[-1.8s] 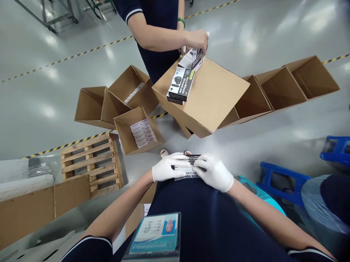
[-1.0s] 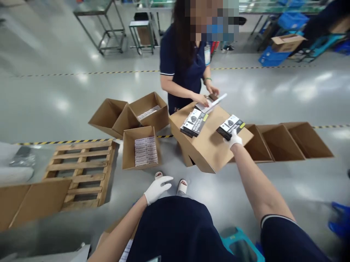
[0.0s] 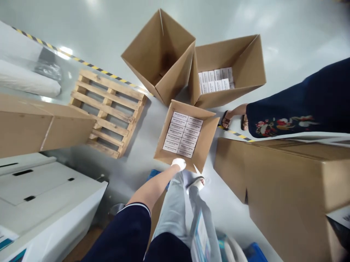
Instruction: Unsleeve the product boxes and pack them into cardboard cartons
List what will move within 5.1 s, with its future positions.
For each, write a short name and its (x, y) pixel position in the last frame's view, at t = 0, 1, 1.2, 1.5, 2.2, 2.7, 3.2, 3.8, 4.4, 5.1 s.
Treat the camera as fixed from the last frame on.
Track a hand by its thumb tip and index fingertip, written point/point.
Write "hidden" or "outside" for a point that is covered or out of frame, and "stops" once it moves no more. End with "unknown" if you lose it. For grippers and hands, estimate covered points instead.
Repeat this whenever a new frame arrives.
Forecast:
left hand: (190, 164)/(188, 162) (201, 198)/(205, 195) (202, 199)/(205, 196) (197, 189)/(201, 186) (184, 140)/(185, 141) (186, 140)/(187, 140) (186, 141)/(187, 141) (186, 141)/(187, 141) (183, 143)/(186, 141) (185, 142)/(185, 132)
right hand: (212, 201)/(213, 192) (190, 145)/(190, 140) (189, 145)/(190, 140) (189, 146)/(188, 140) (190, 145)/(189, 141) (189, 143)/(189, 140) (192, 145)/(190, 141) (192, 146)/(191, 141) (189, 146)/(190, 141) (190, 148)/(191, 142)

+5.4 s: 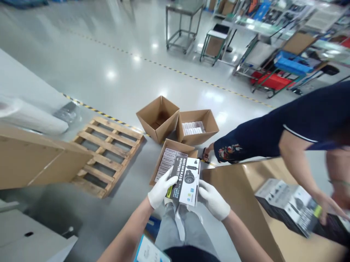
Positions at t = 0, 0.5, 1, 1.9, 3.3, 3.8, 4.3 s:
black and white product box: (184, 180) outside outside outside outside outside outside
left hand: (180, 180)/(179, 163) outside outside outside outside outside outside
right hand: (196, 188)/(189, 183) outside outside unknown

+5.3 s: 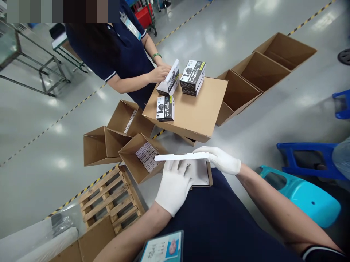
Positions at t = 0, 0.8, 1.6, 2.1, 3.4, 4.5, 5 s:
black and white product box: (191, 171) (190, 170) (187, 178) (184, 180) (189, 174) (185, 59) hidden
left hand: (193, 180)/(192, 170) (176, 163)/(178, 152) (175, 176)/(181, 171) (180, 190)/(184, 175) (181, 184)/(186, 174) unknown
right hand: (201, 155)/(192, 156) (200, 157)/(194, 151) (196, 169)/(189, 168) (198, 184)/(190, 169) (188, 171)/(188, 164) (186, 56)/(192, 64) (221, 153)/(220, 156)

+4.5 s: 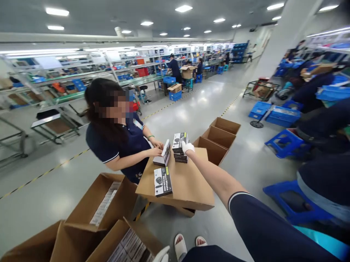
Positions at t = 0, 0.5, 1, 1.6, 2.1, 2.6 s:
right hand: (180, 141)/(184, 144) (237, 226)/(237, 231) outside unknown

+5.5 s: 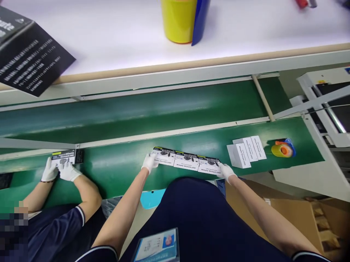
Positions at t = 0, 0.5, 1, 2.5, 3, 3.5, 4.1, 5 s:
Minute Stream product box: (164, 156) (163, 166) (185, 167) (216, 163) stops
Minute Stream product box: (186, 162) (189, 159) (188, 158) (225, 160) stops
Minute Stream product box: (209, 166) (200, 157) (192, 149) (234, 158) stops
Minute Stream product box: (65, 158) (65, 158) (65, 158) (65, 158) (139, 161) (156, 161) (176, 161) (220, 166)
left hand: (156, 153)/(156, 155) (92, 149)/(95, 151) (177, 163)/(176, 163) unknown

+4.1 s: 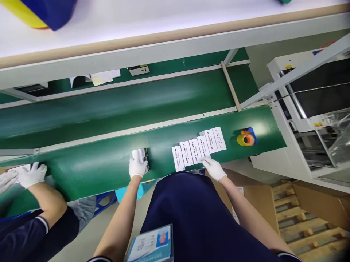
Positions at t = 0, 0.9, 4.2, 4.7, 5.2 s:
Minute Stream product box: (178, 158) (178, 159) (184, 164) (258, 209) (264, 198)
Minute Stream product box: (186, 153) (187, 154) (193, 172) (263, 225) (266, 209)
Minute Stream product box: (195, 151) (196, 152) (204, 180) (274, 246) (274, 225)
Minute Stream product box: (203, 146) (204, 148) (212, 188) (275, 259) (273, 235)
Minute Stream product box: (211, 140) (211, 141) (221, 196) outside (275, 248)
Minute Stream product box: (219, 138) (219, 139) (230, 205) outside (278, 261)
Minute Stream product box: (140, 159) (175, 163) (193, 164) (318, 242) (301, 215)
left hand: (146, 161)/(136, 152) (172, 151)/(171, 154) (189, 152)/(185, 158) (297, 226)/(284, 214) (282, 203)/(274, 200)
right hand: (204, 161)/(202, 159) (214, 139)/(214, 138) (235, 199)/(227, 192) outside outside/(272, 248)

